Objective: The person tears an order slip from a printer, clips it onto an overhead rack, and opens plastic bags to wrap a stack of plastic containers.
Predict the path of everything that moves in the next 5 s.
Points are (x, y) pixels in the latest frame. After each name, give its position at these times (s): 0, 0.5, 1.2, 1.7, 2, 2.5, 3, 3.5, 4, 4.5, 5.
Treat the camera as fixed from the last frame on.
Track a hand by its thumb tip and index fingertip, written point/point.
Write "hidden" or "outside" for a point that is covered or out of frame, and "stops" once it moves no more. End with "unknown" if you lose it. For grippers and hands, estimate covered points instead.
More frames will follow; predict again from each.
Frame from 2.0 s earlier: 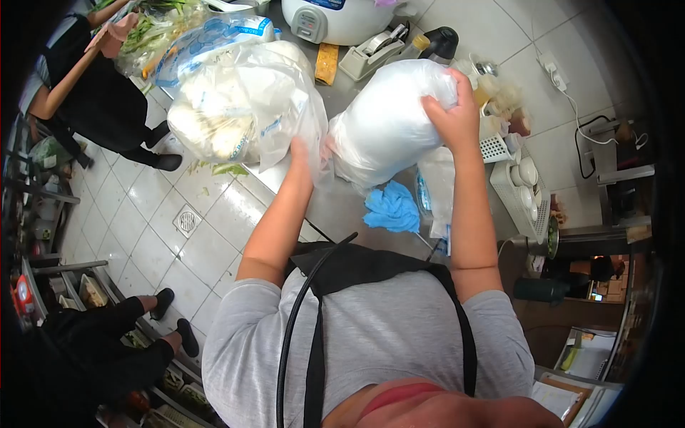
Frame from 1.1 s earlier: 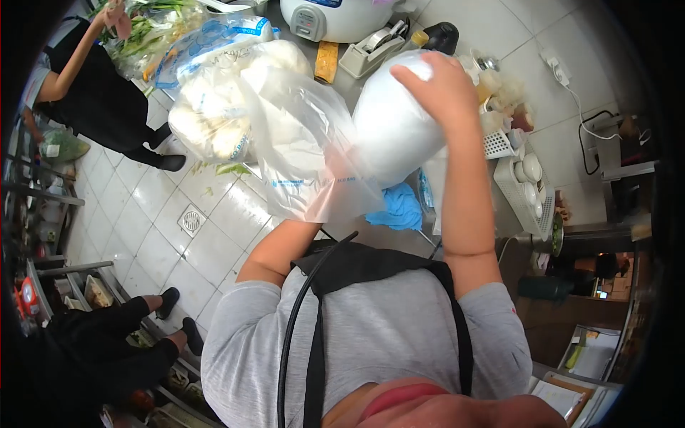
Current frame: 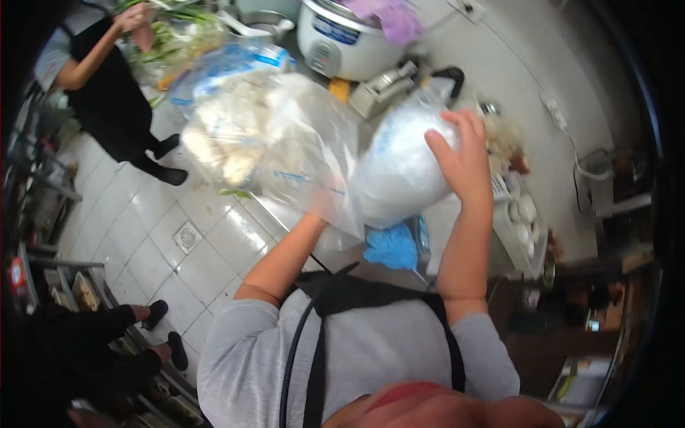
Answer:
clear plastic bag with blue print: (310, 160) (316, 138) (316, 154) (311, 180) (317, 213) (310, 230) (314, 231) (332, 250) (343, 277) (327, 274) (402, 247)
left hand: (341, 162)/(353, 165) (339, 153)/(350, 156) (344, 167)/(355, 169) (340, 210)/(347, 216) (348, 238)/(357, 226) (358, 243)/(362, 231) (362, 251)/(365, 239) (306, 222)/(318, 217) (340, 258)/(337, 264) (348, 230)/(351, 240) (380, 194)/(382, 204)
right hand: (437, 132)/(449, 124) (427, 155)/(439, 146) (442, 174)/(458, 130) (382, 265)/(387, 256) (375, 262)/(388, 250) (366, 260)/(359, 256) (371, 254)/(359, 250) (458, 238)/(440, 245) (436, 257)/(420, 258) (413, 269)/(400, 264) (495, 211)/(487, 212)

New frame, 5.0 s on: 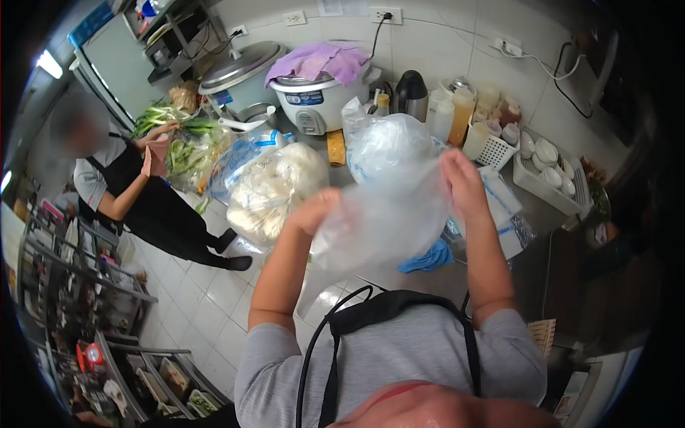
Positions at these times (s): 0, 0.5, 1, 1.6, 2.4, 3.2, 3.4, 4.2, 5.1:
wrapped stack of plastic containers: (390, 153) (390, 153) (390, 153) (390, 153) (394, 172) (400, 173) (386, 172) (395, 170) (395, 170)
clear plastic bag with blue print: (380, 225) (366, 147) (393, 157) (394, 153) (389, 155) (395, 159) (386, 161) (391, 156) (391, 156)
left hand: (343, 193)/(356, 201) (350, 145)/(373, 142) (367, 176)/(379, 173) (370, 167)/(378, 172) (342, 155)/(342, 150) (387, 216)/(363, 186) (382, 220)/(361, 198) (383, 218)/(370, 198) unknown
right hand: (444, 160)/(440, 165) (414, 134)/(407, 135) (411, 162)/(406, 155) (415, 159)/(409, 154) (458, 157)/(454, 144) (423, 191)/(411, 182) (405, 195)/(407, 196) unknown

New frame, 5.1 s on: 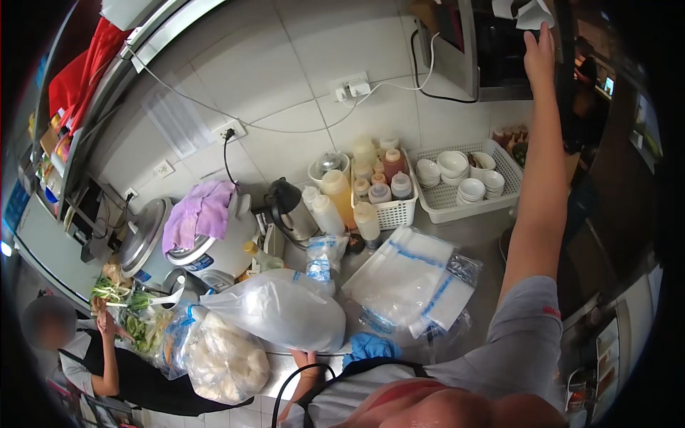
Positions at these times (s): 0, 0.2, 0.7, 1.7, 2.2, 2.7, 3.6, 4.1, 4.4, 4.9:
white printed order slip: (533, 15) (539, 9) (528, 51) (494, 23) (314, 271) outside (154, 283) (228, 381) outside outside
right hand: (528, 28)/(543, 19) (541, 34)/(552, 18) unknown

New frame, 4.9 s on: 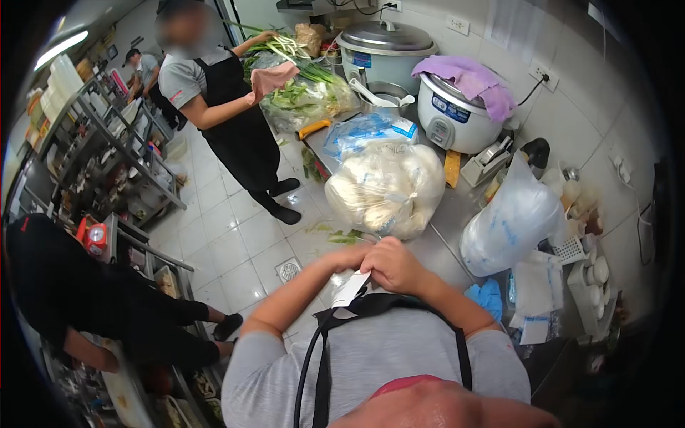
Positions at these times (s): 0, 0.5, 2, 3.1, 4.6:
white printed order slip: (352, 289) (381, 289) (341, 297) (381, 235) hidden
white printed order slip: hidden hidden hidden (345, 153) (381, 209)
left hand: (383, 244)/(384, 253) (380, 200)/(373, 175) (360, 232)/(390, 253) (371, 163)/(375, 167) (399, 212)/(400, 213)
right hand: (372, 270)/(368, 271) (400, 273)/(395, 273) (369, 266)/(366, 265) (392, 251)/(385, 242) unknown

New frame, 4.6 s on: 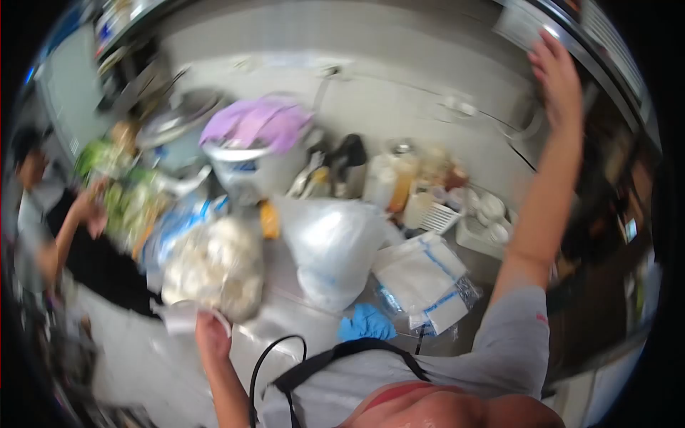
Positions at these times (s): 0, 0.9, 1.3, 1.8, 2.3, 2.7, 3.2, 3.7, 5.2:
short white printed order slip: hidden (136, 392) (97, 397) (54, 345) (48, 353) (50, 349) (46, 350) (44, 290) hidden
left hand: (205, 310)/(208, 309) (153, 403)/(150, 386) outside/(127, 421) unknown
right hand: (540, 43)/(540, 33) (135, 383)/(131, 379) (97, 392)/(94, 389) (55, 341)/(53, 339) (49, 349)/(48, 349) (50, 346)/(50, 346) (47, 347)/(46, 347) (45, 289)/(45, 288) unknown

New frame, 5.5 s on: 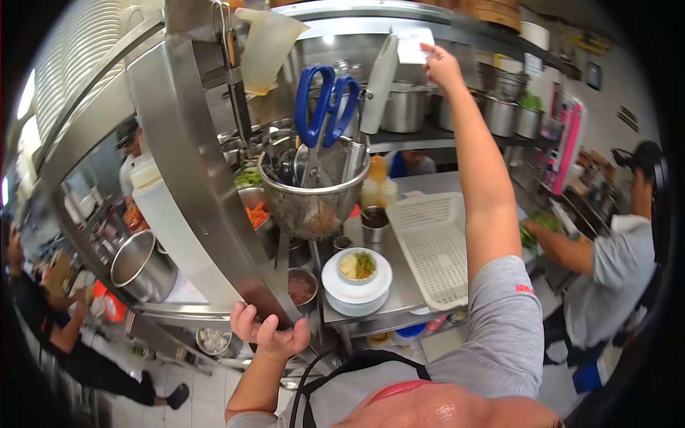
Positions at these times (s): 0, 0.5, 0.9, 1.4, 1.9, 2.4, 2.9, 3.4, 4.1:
short white printed order slip: (413, 45) (400, 35) hidden hidden hidden hidden hidden hidden hidden
right hand: (429, 60)/(419, 47) (429, 51)/(438, 38) unknown

